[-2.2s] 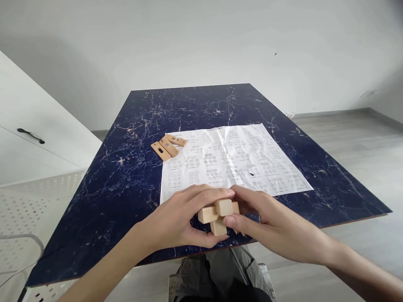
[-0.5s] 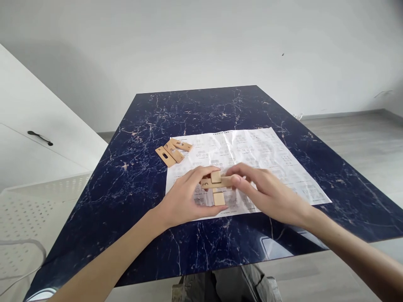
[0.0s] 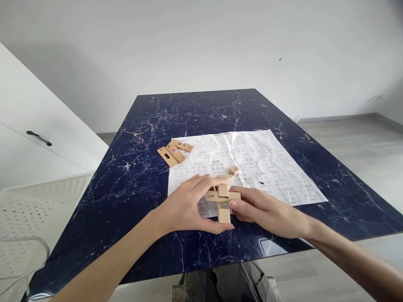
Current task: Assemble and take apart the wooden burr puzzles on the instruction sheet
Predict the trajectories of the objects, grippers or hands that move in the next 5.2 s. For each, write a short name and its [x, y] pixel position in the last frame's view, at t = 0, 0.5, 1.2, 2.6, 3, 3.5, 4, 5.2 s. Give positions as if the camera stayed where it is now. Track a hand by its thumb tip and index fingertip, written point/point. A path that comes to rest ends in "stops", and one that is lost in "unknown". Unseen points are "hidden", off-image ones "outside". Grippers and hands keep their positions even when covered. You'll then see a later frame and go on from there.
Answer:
pale notched wooden block: [229, 174] [229, 174] [229, 174] [229, 174] [229, 174] [229, 174] [229, 174] [222, 187]
pale notched wooden block marked 3: [223, 197] [219, 201] [222, 205] [242, 141] [242, 140] [239, 143] [234, 148] [221, 177]
pale notched wooden block marked 2: [224, 206] [219, 209] [222, 214] [210, 173] [205, 176] [208, 176] [202, 178] hidden
left hand: [232, 231]/[227, 189] [228, 235]/[221, 196] [230, 228]/[228, 198] [219, 190]/[212, 160] [213, 183]/[212, 173] [213, 179]/[206, 182] [201, 169]/[200, 167] [222, 193]/[219, 172]
right hand: [226, 200]/[234, 214] [222, 205]/[233, 213] [225, 192]/[252, 218] [251, 138]/[253, 158] [251, 138]/[252, 158] [248, 141]/[251, 160] [242, 148]/[245, 161] [233, 177]/[224, 165]

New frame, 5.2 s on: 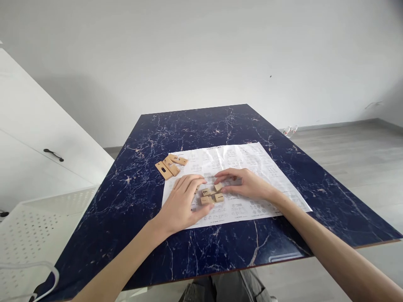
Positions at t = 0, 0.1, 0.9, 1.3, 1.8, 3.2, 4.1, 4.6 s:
pale notched wooden block: [212, 199] [213, 199] [180, 197] [170, 197] [167, 196] stops
pale notched wooden block marked 3: [212, 190] [213, 190] [181, 189] [171, 189] [167, 188] stops
left hand: [211, 205]/[208, 185] [221, 209]/[216, 185] [187, 198]/[181, 194] [178, 197]/[172, 187] [204, 230]/[197, 245] [195, 229]/[189, 246] [176, 207]/[172, 202] [159, 201]/[147, 184]
right hand: [222, 189]/[214, 178] [222, 185]/[216, 176] [225, 178]/[220, 177] [226, 177]/[221, 176] [226, 179]/[221, 178] [223, 178]/[219, 180] [229, 163]/[235, 185] [227, 166]/[231, 183]

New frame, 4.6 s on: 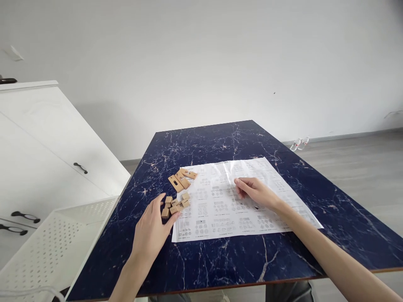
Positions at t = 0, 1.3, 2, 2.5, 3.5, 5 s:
pale notched wooden block: [179, 207] [202, 202] [181, 204] stops
pale notched wooden block marked 3: [180, 200] [205, 195] [191, 191] stops
flat slotted wooden piece marked 2: [176, 184] [176, 184] [178, 181] [187, 184] [217, 194] [225, 197]
flat slotted wooden piece marked 3: [183, 180] [183, 180] [183, 179] [191, 181] [221, 190] [219, 190]
flat slotted wooden piece marked 1: [188, 174] [188, 174] [188, 173] [191, 172] hidden [213, 177]
left hand: [174, 210]/[164, 195] [206, 207]/[202, 196] [189, 184]/[189, 169] [191, 172]/[184, 174] [228, 168]/[226, 192] [212, 175]/[217, 188]
right hand: [235, 180]/[240, 195] [230, 187]/[233, 193] [230, 186]/[233, 194] [230, 185]/[234, 193] [232, 182]/[236, 191] [232, 181]/[236, 191]

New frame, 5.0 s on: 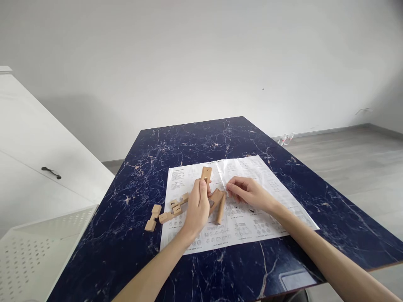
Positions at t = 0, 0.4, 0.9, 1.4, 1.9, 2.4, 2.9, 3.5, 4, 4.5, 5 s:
flat slotted wooden piece marked 2: [220, 209] [226, 216] [226, 216] [226, 216] [226, 216] [226, 216] [226, 216] [234, 222] [209, 186] [206, 186] [205, 186]
flat slotted wooden piece marked 3: [214, 200] [214, 200] [214, 200] [211, 209] [214, 204] [221, 199] [229, 179] [236, 172] [235, 168] [219, 187] [218, 189]
flat slotted wooden piece marked 1: [205, 181] [213, 184] [211, 184] [210, 180] [212, 182] [217, 188] [213, 194] stops
left hand: [204, 180]/[210, 194] [207, 180]/[213, 198] [204, 181]/[212, 191] [209, 183]/[214, 185] [212, 186]/[212, 178] [217, 192]/[218, 184] [209, 186]/[218, 199] [245, 224]/[229, 225] [216, 188]/[220, 190] [215, 193]/[214, 174] [214, 195]/[207, 170]
right hand: [226, 185]/[231, 195] [227, 183]/[231, 193] [223, 198]/[224, 198] [221, 208]/[216, 196] [217, 206]/[213, 196] [220, 210]/[227, 205] [241, 170]/[242, 181] [246, 165]/[251, 178] [244, 166]/[247, 176] [232, 181]/[233, 187] [230, 183]/[233, 189]

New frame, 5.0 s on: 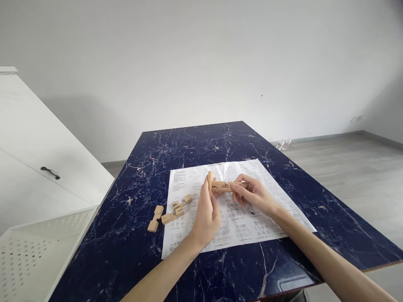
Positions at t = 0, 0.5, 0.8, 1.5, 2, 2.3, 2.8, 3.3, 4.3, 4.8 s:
flat slotted wooden piece marked 2: [210, 186] [212, 186] [215, 186] [224, 189] [230, 182] [240, 172] [240, 173] [241, 172] [245, 220] [227, 214]
flat slotted wooden piece marked 3: [224, 188] [225, 188] [223, 189] [219, 187] [225, 179] [234, 169] [235, 169] [236, 171] [236, 226] [225, 221]
flat slotted wooden piece marked 1: [219, 191] [219, 191] [219, 191] [219, 191] [219, 191] [219, 192] [223, 198] [227, 194] [227, 205] [229, 214]
left hand: [216, 197]/[210, 172] [217, 197]/[211, 173] [219, 199]/[213, 174] [227, 205]/[213, 173] [205, 190]/[208, 181] [221, 201]/[224, 189] [223, 204]/[226, 192] [226, 194]/[229, 203] [223, 189]/[223, 199] [224, 190]/[222, 199]
right hand: [232, 185]/[235, 191] [231, 186]/[234, 191] [229, 188]/[232, 194] [228, 189]/[225, 191] [235, 180]/[232, 186] [245, 171]/[243, 181] [245, 171]/[243, 181] [246, 170]/[246, 181] [235, 207]/[238, 214] [232, 209]/[230, 211]

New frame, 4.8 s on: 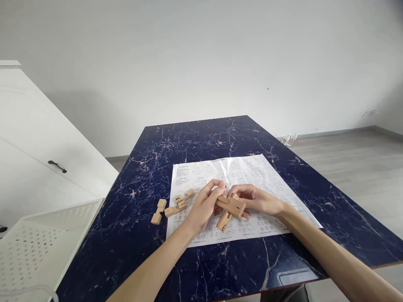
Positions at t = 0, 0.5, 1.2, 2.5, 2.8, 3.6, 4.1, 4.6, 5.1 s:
flat slotted wooden piece marked 2: [230, 207] [220, 199] [220, 184] [220, 186] [220, 186] [225, 190] [227, 192] [235, 187] [235, 187]
flat slotted wooden piece marked 3: [227, 215] [224, 200] [218, 190] [217, 194] [217, 194] [223, 190] [227, 187] [235, 179] [235, 179]
flat slotted wooden piece marked 1: [232, 207] [223, 205] [224, 193] [223, 194] [223, 194] [235, 205] [238, 187] [245, 186] [244, 186]
left hand: [226, 184]/[224, 193] [215, 178]/[217, 181] [235, 199]/[222, 173] [239, 203]/[226, 180] [240, 202]/[227, 180] [239, 206]/[237, 182] [243, 205]/[225, 172] [233, 193]/[238, 184] [233, 194]/[236, 184]
right hand: [234, 203]/[232, 205] [227, 200]/[223, 201] [228, 191]/[229, 195] [230, 192]/[231, 196] [229, 193]/[232, 197] [229, 191]/[233, 199] [239, 177]/[231, 190] [240, 173]/[240, 194] [237, 175]/[234, 191]

